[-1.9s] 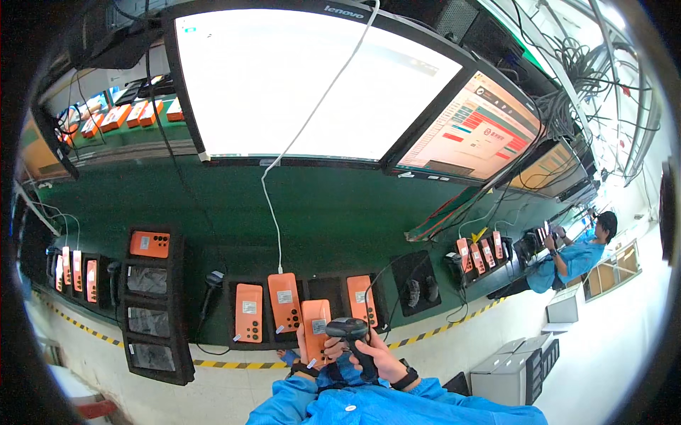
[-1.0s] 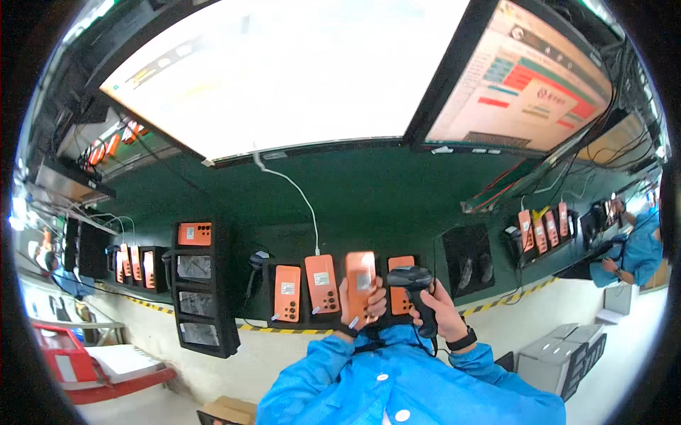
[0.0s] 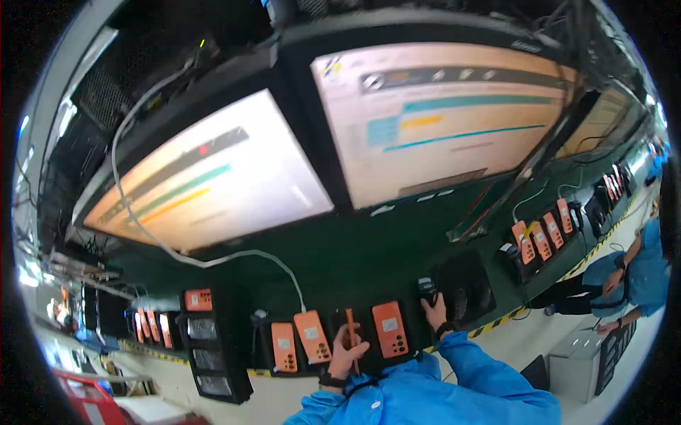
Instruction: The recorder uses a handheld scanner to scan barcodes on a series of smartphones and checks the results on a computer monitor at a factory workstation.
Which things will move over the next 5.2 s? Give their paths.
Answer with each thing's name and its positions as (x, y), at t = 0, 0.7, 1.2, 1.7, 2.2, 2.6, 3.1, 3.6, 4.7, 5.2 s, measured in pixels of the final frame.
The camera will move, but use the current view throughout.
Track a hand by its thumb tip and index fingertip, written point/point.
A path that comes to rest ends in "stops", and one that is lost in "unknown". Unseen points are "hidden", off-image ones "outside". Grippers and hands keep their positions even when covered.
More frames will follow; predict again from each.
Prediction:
orange smartphone: (352, 338) (344, 355) (345, 359) (367, 352) (351, 330) (344, 332) stops
black USB cable: (426, 294) (420, 315) (413, 309) (427, 300) hidden hidden hidden hidden hidden hidden
white USB cable: (141, 285) (141, 285) (141, 285) (141, 285) (141, 285) (141, 285) (141, 285) (141, 285) (146, 300) (159, 295)
left hand: (364, 340)/(353, 323) (342, 373)/(327, 345) (341, 376)/(327, 350) (365, 368)/(353, 342) (348, 340)/(342, 330) (287, 405)/(283, 398) outside/(243, 424) (185, 413)/(187, 411) (149, 312)/(149, 314) (143, 336)/(142, 337)
right hand: (425, 297)/(433, 297) (363, 340)/(362, 336) (364, 346)/(363, 344) (382, 338)/(383, 345) (384, 327)/(378, 330) (279, 388)/(281, 390) outside (160, 395)/(163, 399) (159, 311)/(163, 310) (181, 342)/(192, 349)

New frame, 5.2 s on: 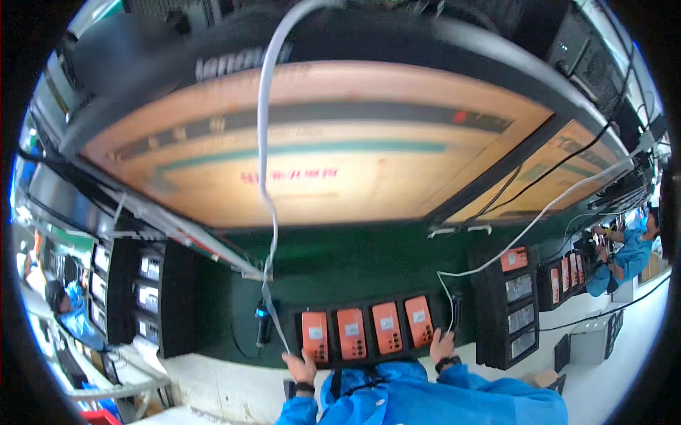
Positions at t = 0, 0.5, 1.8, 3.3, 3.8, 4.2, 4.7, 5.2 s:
white USB cable: (271, 250) (255, 223) (317, 246) (259, 247) (237, 268) (288, 259) stops
white USB cable: (500, 255) (492, 229) (430, 264) (400, 257) (402, 296) (466, 254) (481, 260) (462, 255)
black tray of four orange phones: (369, 331) (359, 245) (412, 217) stops
black and blue barcode scanner: (263, 321) (263, 321) (302, 347) (264, 319) stops
orange smartphone: hidden (316, 335) (316, 335) (322, 348) (320, 350) (315, 325) stops
black barcode scanner: (456, 308) (456, 308) (456, 308) (456, 308) (456, 308) (456, 308) (436, 324) (434, 327)
left hand: (304, 348)/(287, 350) (292, 277)/(284, 275) (312, 359)/(303, 352) (321, 343)/(320, 334) (322, 347)/(322, 339) (307, 316)/(300, 303) (345, 342)/(343, 333) (402, 333)/(405, 321)
right hand: (439, 329)/(447, 333) (433, 255)/(436, 257) (345, 334)/(339, 335) (332, 331)/(331, 330) (330, 340)/(329, 337) (438, 308)/(443, 309) (434, 330)/(442, 320) (430, 335)/(437, 323)

